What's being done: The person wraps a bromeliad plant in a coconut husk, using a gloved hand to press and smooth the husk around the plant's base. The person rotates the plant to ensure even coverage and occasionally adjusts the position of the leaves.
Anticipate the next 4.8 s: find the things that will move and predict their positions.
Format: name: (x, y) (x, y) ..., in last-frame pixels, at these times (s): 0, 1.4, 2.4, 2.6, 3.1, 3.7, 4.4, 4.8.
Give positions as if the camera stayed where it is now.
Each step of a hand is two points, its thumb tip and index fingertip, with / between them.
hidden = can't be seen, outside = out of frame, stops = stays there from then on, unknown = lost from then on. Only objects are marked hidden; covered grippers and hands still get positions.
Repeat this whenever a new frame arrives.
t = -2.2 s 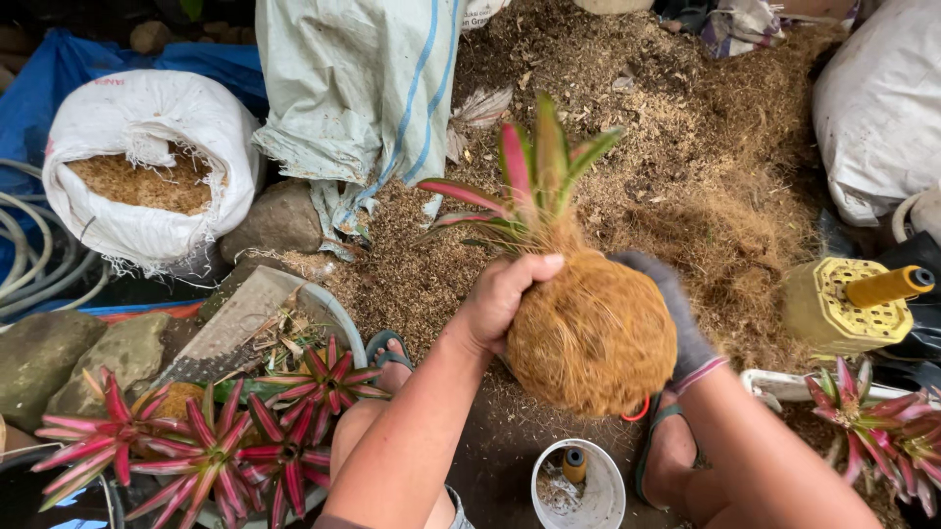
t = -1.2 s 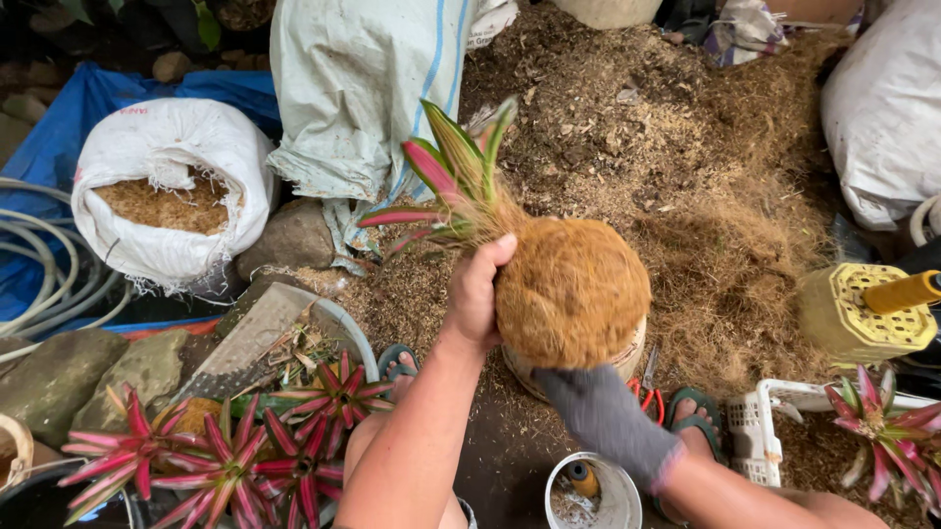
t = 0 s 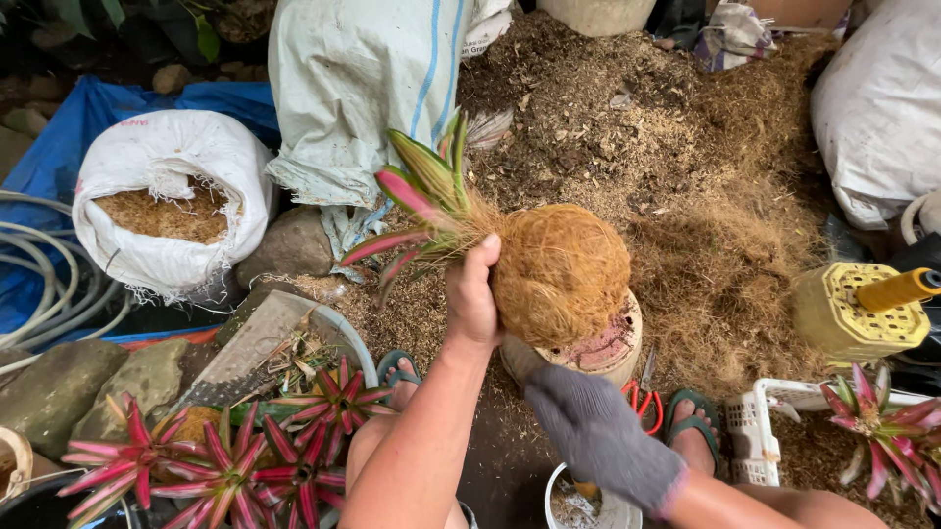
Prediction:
pink bromeliad in a coconut husk ball: (547, 267) (530, 278) (530, 282) (553, 316) (525, 279) (562, 306) (576, 336) (538, 279)
left hand: (490, 241)/(514, 224) (477, 233)/(521, 228) (491, 231)/(527, 237) (534, 270)/(560, 277) (490, 229)/(525, 234) (529, 256)/(562, 257) (561, 291)/(581, 281) (500, 238)/(520, 224)
right hand: (541, 396)/(535, 383) (578, 360)/(569, 350) (565, 404)/(556, 387) (612, 324)/(604, 304) (548, 402)/(538, 388) (575, 323)/(564, 291) (613, 271)/(609, 262) (554, 431)/(546, 406)

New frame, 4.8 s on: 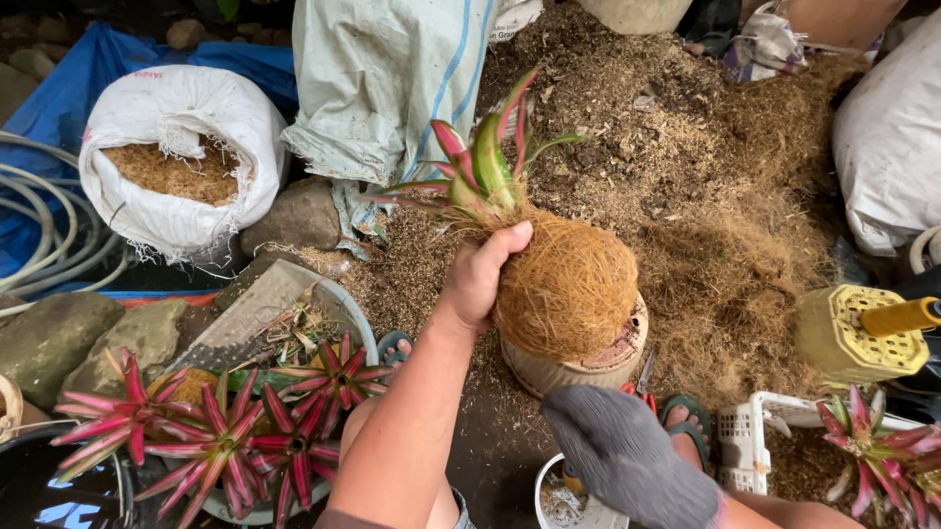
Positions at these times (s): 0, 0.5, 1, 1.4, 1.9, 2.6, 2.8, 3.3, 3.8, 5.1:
pink bromeliad in a coconut husk ball: (556, 275) (583, 335) (566, 332) (598, 270) (599, 278) (595, 295) (585, 285) (581, 275) (589, 266) (600, 277)
left hand: (522, 230)/(541, 217) (577, 300)/(597, 267) (567, 298)/(578, 249) (520, 246)/(566, 228) (534, 253)/(568, 232) (528, 239)/(591, 239) (517, 235)/(574, 230) (512, 244)/(560, 230) (509, 250)/(546, 229) (521, 248)/(562, 235)
right hand: (559, 428)/(552, 403) (615, 280)/(605, 271) (663, 289)/(601, 279) (671, 278)/(656, 232) (701, 293)/(647, 255) (653, 278)/(642, 251) (646, 294)/(649, 240) (620, 303)/(640, 237) (595, 317)/(605, 256) (675, 243)/(635, 224)

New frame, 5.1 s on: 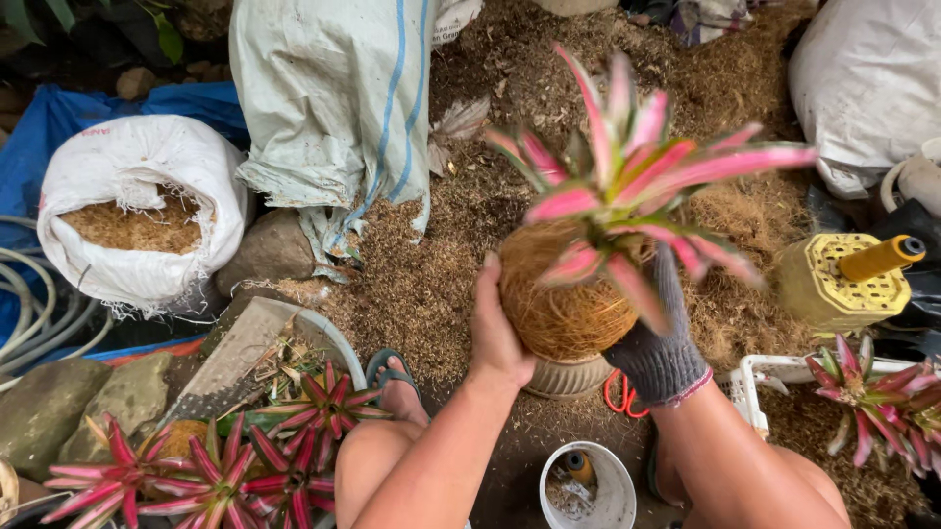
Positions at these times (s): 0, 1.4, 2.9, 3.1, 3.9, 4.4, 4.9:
pink bromeliad in a coconut husk ball: (572, 276) (612, 270) (557, 287) (565, 283) (572, 301) (553, 280) (533, 266)
left hand: (489, 257)/(531, 238) (603, 386)/(543, 248) (478, 261)/(541, 242) (487, 265)/(536, 240) (502, 264)/(536, 243) (479, 264)/(518, 236) (465, 264)/(512, 236)
right hand: (640, 234)/(601, 218) (657, 253)/(613, 235) (675, 320)/(624, 240) (652, 246)/(604, 223) (696, 239)/(631, 227) (692, 271)/(610, 229) (621, 277)/(591, 230)

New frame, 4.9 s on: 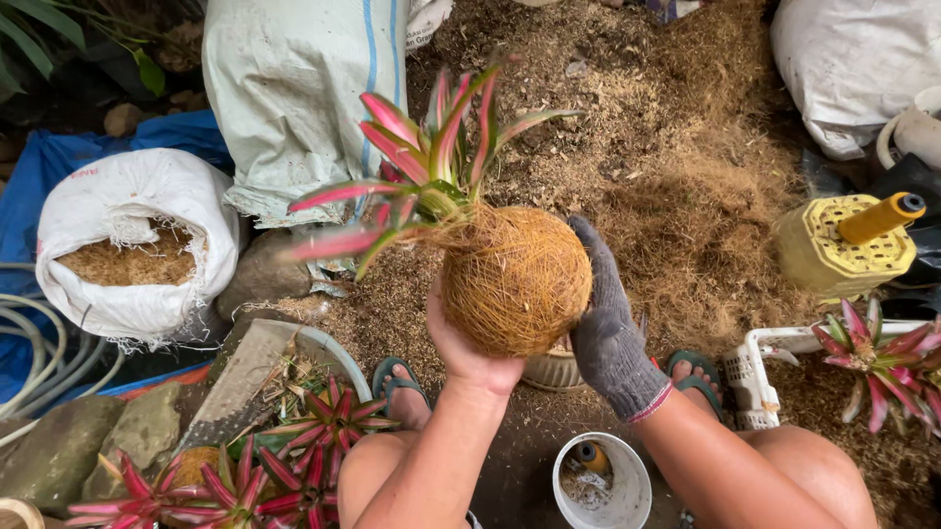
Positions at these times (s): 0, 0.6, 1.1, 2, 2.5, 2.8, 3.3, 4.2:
pink bromeliad in a coconut husk ball: (509, 267) (501, 263) (514, 254) (557, 292) (552, 284) (555, 285) (533, 269) (547, 285)
left hand: (441, 272)/(485, 239) (433, 272)/(474, 235) (432, 283)/(457, 243) (473, 254)/(524, 254) (437, 269)/(493, 235) (442, 253)/(488, 234) (480, 272)/(488, 239) (463, 252)/(522, 245)
right hand: (595, 270)/(566, 224) (533, 358)/(566, 228) (603, 249)/(560, 230) (599, 272)/(569, 254) (596, 249)/(568, 239) (608, 233)/(560, 228) (609, 241)/(567, 238) (587, 274)/(575, 244)

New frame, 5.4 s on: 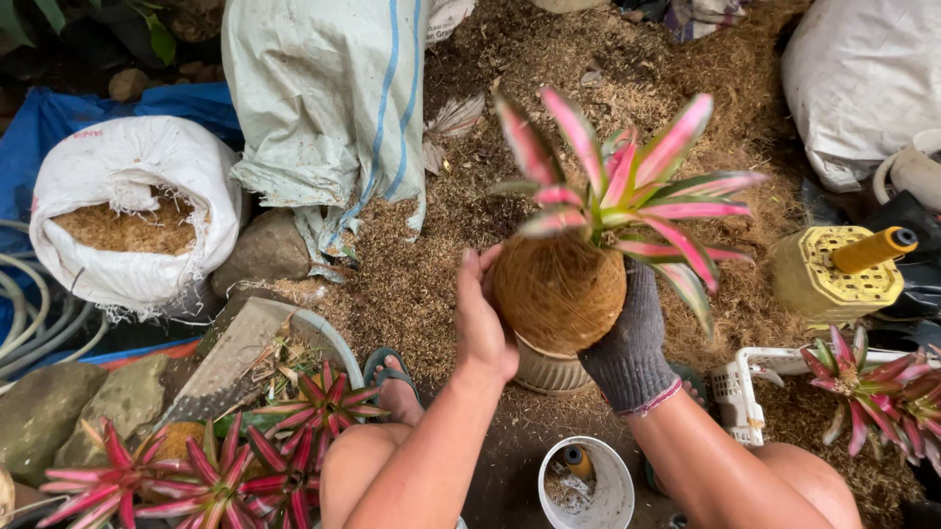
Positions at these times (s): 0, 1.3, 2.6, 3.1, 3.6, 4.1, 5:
pink bromeliad in a coconut husk ball: (563, 279) (562, 307) (572, 272) (586, 293) (577, 293) (570, 287) (570, 268)
left hand: (471, 251)/(525, 239) (504, 257)/(548, 256) (500, 284)/(533, 248) (523, 280)/(527, 245) (500, 264)/(537, 257) (508, 276)/(504, 245) (477, 282)/(503, 240)
right hand: (604, 268)/(588, 247) (627, 253)/(589, 243) (669, 257)/(602, 237) (613, 304)/(613, 260) (599, 286)/(599, 242) (598, 275)/(596, 239) (562, 319)/(607, 238)

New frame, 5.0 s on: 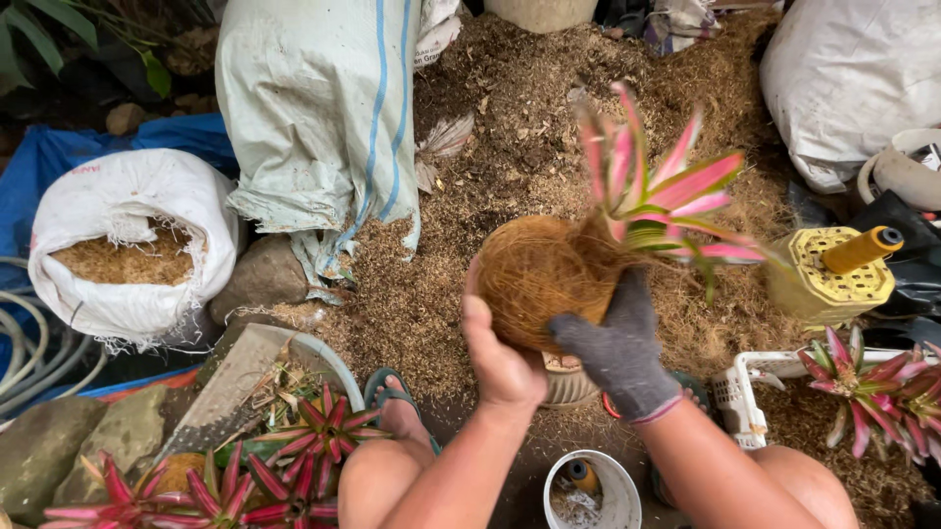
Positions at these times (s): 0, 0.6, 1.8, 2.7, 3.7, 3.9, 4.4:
pink bromeliad in a coconut husk ball: (556, 273) (546, 282) (544, 285) (534, 273) (546, 298) (564, 261) (521, 267)
left hand: (464, 291)/(490, 248) (471, 273)/(512, 253) (466, 264)/(520, 247) (456, 282)/(499, 252) (475, 247)/(518, 241) (439, 260)/(486, 230) (418, 240)/(472, 231)
right hand: (550, 324)/(591, 243) (541, 345)/(583, 244) (612, 269)/(587, 258) (590, 296)/(598, 236) (632, 246)/(582, 233) (646, 233)/(591, 213) (631, 236)/(574, 223)

